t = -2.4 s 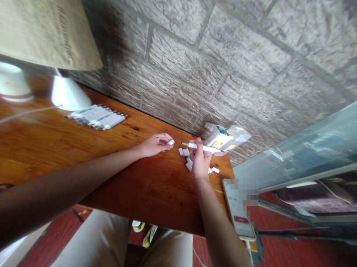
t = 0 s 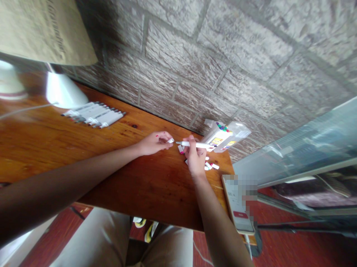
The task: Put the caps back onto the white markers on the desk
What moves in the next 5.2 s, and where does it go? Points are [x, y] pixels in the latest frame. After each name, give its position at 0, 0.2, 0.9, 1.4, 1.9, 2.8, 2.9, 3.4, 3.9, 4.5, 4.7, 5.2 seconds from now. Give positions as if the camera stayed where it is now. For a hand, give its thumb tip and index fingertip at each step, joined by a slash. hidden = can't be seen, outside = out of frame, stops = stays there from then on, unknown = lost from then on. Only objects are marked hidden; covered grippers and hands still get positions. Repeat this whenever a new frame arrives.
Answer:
white marker: [196, 145] [196, 145] [195, 145] [194, 144] [195, 145] [194, 145] [194, 145] [193, 145] [191, 146] [185, 147] stops
left hand: [175, 146]/[172, 143] [174, 147]/[172, 143] [174, 147]/[172, 143] [175, 147]/[172, 143] [175, 147]/[172, 143] [175, 146]/[172, 143] [175, 146]/[172, 143] [175, 147]/[172, 142] [176, 149]/[174, 146] [176, 153]/[176, 150] stops
right hand: [191, 136]/[182, 141] [191, 136]/[183, 141] [189, 136]/[181, 141] [190, 136]/[181, 141] [188, 136]/[181, 141] [188, 137]/[181, 141] [188, 136]/[180, 141] [187, 136]/[180, 142] [185, 138]/[177, 143] [178, 141]/[173, 147] stops

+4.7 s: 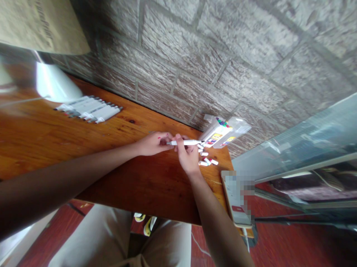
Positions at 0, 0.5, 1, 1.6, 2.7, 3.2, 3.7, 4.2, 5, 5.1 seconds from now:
white marker: [185, 142] [185, 142] [186, 143] [186, 142] [185, 142] [178, 150] [183, 148] [190, 145] stops
right hand: [178, 136]/[172, 144] [178, 136]/[173, 143] [178, 136]/[173, 143] [179, 135]/[173, 141] [178, 135]/[172, 143] [167, 143]/[162, 145] [173, 138]/[164, 143] [184, 132]/[175, 138] [185, 133]/[177, 135] [184, 133]/[178, 135]

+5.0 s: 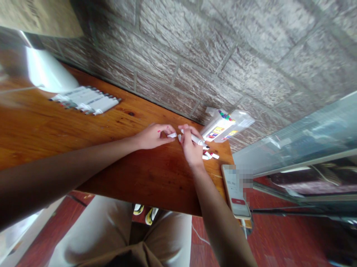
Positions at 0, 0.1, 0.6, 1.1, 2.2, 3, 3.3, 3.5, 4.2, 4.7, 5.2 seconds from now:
white marker cap: [172, 135] [172, 135] [172, 137] [173, 140] [174, 142] stops
left hand: [175, 139]/[175, 137] [175, 139]/[175, 137] [175, 141]/[175, 137] [176, 145]/[174, 144] [175, 145]/[171, 146] [175, 146]/[171, 146] [175, 146]/[171, 146] [175, 146]/[171, 146] [175, 147]/[170, 147] [176, 148]/[174, 147] [176, 148]/[171, 147]
right hand: [186, 125]/[178, 128] [185, 126]/[179, 128] [176, 130]/[173, 130] [181, 128]/[178, 128] [178, 130]/[177, 129] stops

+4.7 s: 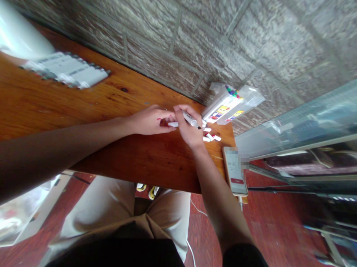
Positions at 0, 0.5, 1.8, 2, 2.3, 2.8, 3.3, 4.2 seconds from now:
right hand: [175, 107]/[174, 110] [176, 107]/[174, 111] [178, 106]/[175, 108] [179, 105]/[176, 107] [184, 103]/[180, 104] [182, 103]/[178, 105] [179, 104]/[174, 107] [179, 104]/[173, 107]

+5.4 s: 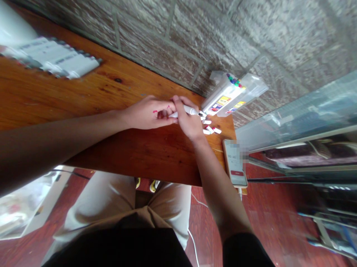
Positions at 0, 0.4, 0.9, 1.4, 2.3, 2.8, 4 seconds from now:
left hand: [176, 120]/[170, 121] [176, 123]/[172, 122] [176, 123]/[171, 122] [176, 122]/[171, 121] [175, 126]/[164, 127] stops
right hand: [174, 96]/[170, 104] [173, 97]/[170, 108] [174, 97]/[171, 110] [173, 98]/[171, 110] [169, 101]/[170, 112] stops

